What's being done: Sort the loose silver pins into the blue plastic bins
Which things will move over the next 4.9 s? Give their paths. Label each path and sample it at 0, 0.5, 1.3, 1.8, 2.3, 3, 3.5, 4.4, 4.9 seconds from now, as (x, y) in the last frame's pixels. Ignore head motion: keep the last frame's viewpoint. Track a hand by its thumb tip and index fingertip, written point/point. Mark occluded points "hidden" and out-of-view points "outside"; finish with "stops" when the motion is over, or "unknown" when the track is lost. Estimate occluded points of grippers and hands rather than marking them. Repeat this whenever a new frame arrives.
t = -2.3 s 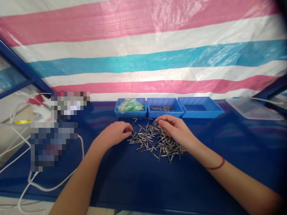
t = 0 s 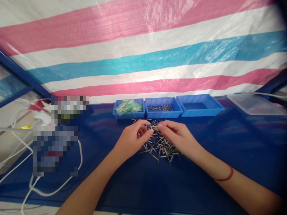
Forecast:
silver pin: (153, 127) (157, 110) hidden hidden hidden hidden hidden hidden hidden
silver pin: hidden hidden hidden (147, 133) (154, 135) (156, 132) (154, 129) hidden hidden
left hand: (153, 131)/(151, 127) (132, 129)/(134, 129) (137, 141)/(137, 144) (144, 134)/(145, 136) (150, 135)/(152, 136) (159, 139)/(157, 139) (151, 130)/(149, 129) (136, 136)/(137, 136) (139, 136)/(137, 136)
right hand: (159, 126)/(156, 131) (160, 107)/(158, 111) (163, 124)/(160, 127) (153, 137)/(152, 135) (157, 137)/(156, 139) (159, 135)/(157, 136) (157, 133)/(154, 136) (158, 120)/(155, 123) (159, 126)/(155, 129)

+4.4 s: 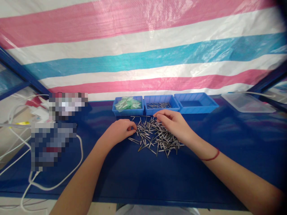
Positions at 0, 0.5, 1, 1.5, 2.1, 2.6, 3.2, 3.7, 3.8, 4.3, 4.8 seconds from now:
silver pin: hidden hidden hidden (140, 126) (152, 122) (151, 124) (152, 122) (157, 100) hidden hidden hidden
left hand: (136, 131)/(136, 131) (138, 132)/(136, 132) (136, 132)/(136, 133) (138, 128)/(138, 130) (151, 125)/(150, 123) (155, 126)/(154, 126) (151, 124)/(149, 123) (144, 119)/(144, 119) (141, 118)/(141, 118) (143, 127)/(145, 126) (146, 128)/(146, 129)
right hand: (157, 115)/(154, 118) (158, 121)/(154, 124) (157, 123)/(152, 125) (154, 126)/(151, 129) (154, 122)/(153, 124) (153, 124)/(151, 123) (154, 124)/(150, 125) (159, 101)/(157, 108) (159, 96)/(158, 105) (162, 117)/(159, 121) (158, 123)/(155, 127)

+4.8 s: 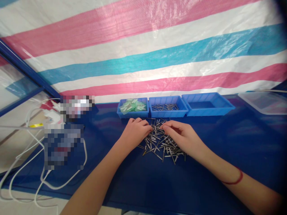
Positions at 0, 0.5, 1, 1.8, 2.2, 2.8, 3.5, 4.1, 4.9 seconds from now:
left hand: (151, 131)/(151, 132) (151, 132)/(151, 132) (152, 133)/(151, 134) (162, 132)/(163, 130) (163, 132)/(163, 131) (158, 128)/(156, 127) (152, 130)/(151, 129) (153, 132)/(152, 133) (152, 134)/(150, 135)
right hand: (163, 127)/(160, 131) (162, 129)/(160, 135) (160, 130)/(159, 136) (162, 128)/(161, 129) (162, 129)/(161, 130) (162, 130)/(158, 132) (169, 114)/(164, 118) (160, 128)/(158, 133) (160, 133)/(159, 137)

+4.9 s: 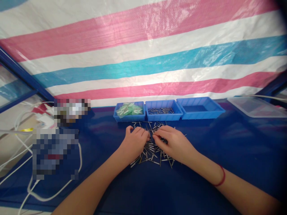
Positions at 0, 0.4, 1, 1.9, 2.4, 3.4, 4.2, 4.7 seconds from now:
silver pin: hidden hidden (149, 136) (154, 129) (155, 130) hidden hidden hidden
left hand: (148, 138)/(147, 139) (147, 137)/(148, 138) (144, 138)/(147, 137) (152, 131)/(152, 132) (151, 131)/(152, 129) (145, 132)/(147, 131) (153, 130)/(155, 131) (155, 132)/(154, 132)
right hand: (156, 136)/(156, 141) (153, 140)/(152, 142) (154, 141)/(151, 140) (156, 133)/(153, 132) (157, 133)/(156, 132) (160, 122)/(159, 117) (157, 131)/(156, 132) (162, 129)/(158, 128)

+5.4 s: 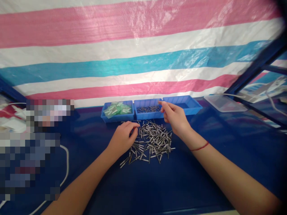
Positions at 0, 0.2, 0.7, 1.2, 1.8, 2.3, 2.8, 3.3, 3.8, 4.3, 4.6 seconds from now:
left hand: (137, 129)/(140, 128) (141, 136)/(141, 132) (137, 135)/(139, 133) (134, 131)/(131, 133) (145, 134)/(146, 134) (142, 133)/(141, 133) (135, 130)/(137, 124) (144, 146)/(145, 146) (145, 145)/(143, 147) (144, 136)/(143, 135) (142, 133)/(143, 133)
right hand: (164, 102)/(158, 108) (164, 104)/(158, 109) (152, 125)/(148, 127) (148, 133)/(144, 135) (146, 132)/(142, 130) (145, 135)/(139, 134) (155, 100)/(151, 108) (154, 121)/(151, 125) (149, 128)/(147, 134) (145, 138)/(144, 143) (145, 135)/(143, 138)

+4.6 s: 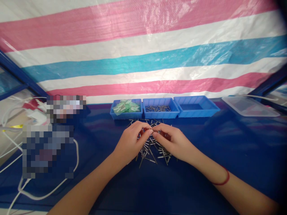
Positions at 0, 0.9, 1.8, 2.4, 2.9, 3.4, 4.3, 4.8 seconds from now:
silver pin: hidden hidden hidden hidden (153, 126) (152, 128) (153, 127) (159, 111)
left hand: (151, 132)/(151, 131) (151, 133)/(154, 137) (149, 133)/(153, 132) (152, 136)/(154, 137) (151, 129)/(152, 126) (154, 133)/(153, 129) (151, 131)/(152, 130) (147, 128)/(147, 119)
right hand: (153, 134)/(151, 136) (154, 136)/(155, 134) (163, 118)/(163, 110) (161, 123)/(160, 117) (153, 131)/(153, 128) (156, 130)/(153, 130) (157, 129)/(154, 128) (160, 113)/(160, 117)

